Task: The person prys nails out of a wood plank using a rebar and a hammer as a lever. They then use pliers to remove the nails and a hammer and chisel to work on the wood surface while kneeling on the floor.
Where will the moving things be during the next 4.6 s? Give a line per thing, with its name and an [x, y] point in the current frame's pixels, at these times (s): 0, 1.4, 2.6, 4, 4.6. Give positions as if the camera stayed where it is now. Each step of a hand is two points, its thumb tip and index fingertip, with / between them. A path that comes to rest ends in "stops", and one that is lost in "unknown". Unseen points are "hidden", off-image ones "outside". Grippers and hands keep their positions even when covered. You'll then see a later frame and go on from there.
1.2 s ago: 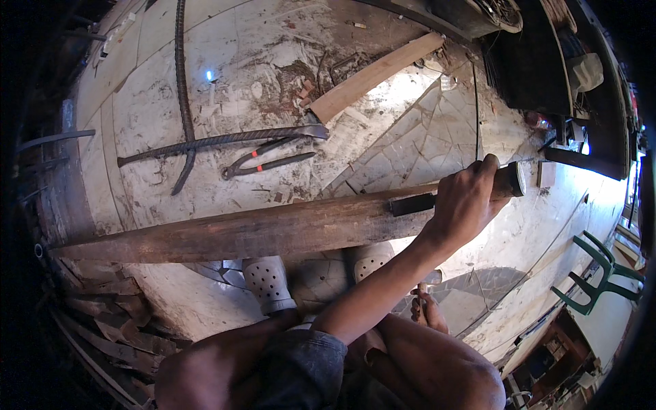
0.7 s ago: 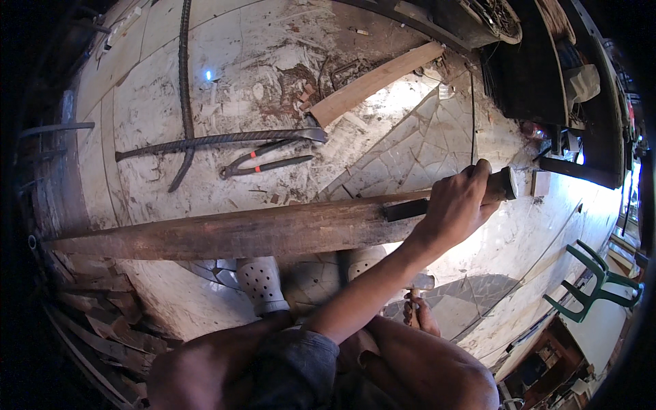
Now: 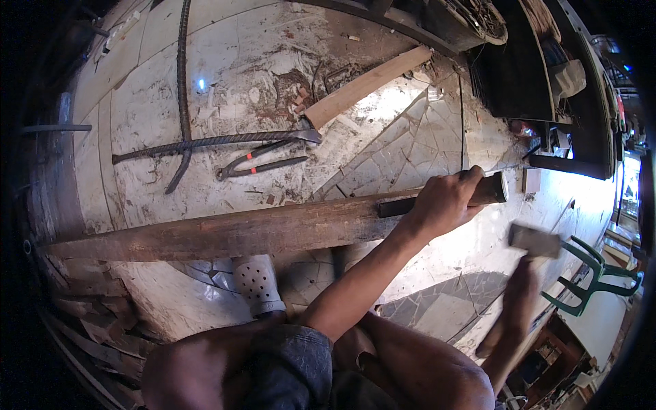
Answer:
wooden-handled chisel: [451, 197] [385, 66] [328, 190] [364, 182] [311, 180]
small sledgehammer: [528, 261] [486, 273] [467, 286] hidden [505, 252]
left hand: [483, 207]/[478, 175] [422, 67]/[413, 58] [339, 169]/[330, 171] [382, 165]/[374, 159] [320, 160]/[310, 158]
right hand: [520, 272]/[524, 261] [491, 271]/[478, 284] [464, 293]/[462, 295] unknown

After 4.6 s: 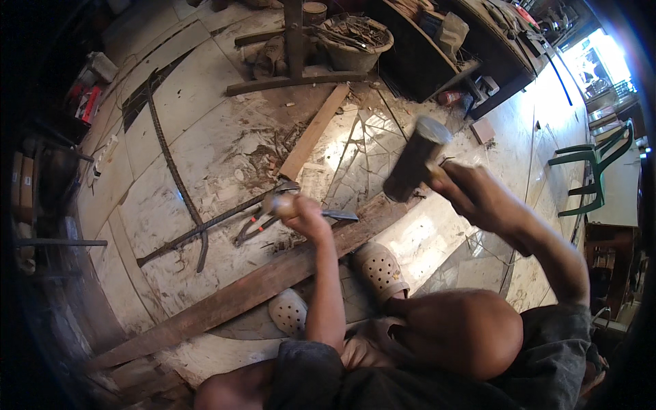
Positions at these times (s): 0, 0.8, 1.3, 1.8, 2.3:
wooden-handled chisel: [303, 210] [414, 189] [409, 181] [408, 182] [401, 175]
small sledgehammer: [433, 170] [434, 279] [437, 268] [437, 263] [436, 262]
left hand: [303, 194]/[296, 196] [440, 183]/[427, 166] [438, 172]/[419, 160] [432, 171]/[416, 159] [424, 162]/[412, 154]
right hand: [438, 183]/[449, 192] [435, 280]/[436, 293] [438, 270]/[441, 283] [439, 264]/[442, 278] [437, 262]/[442, 276]

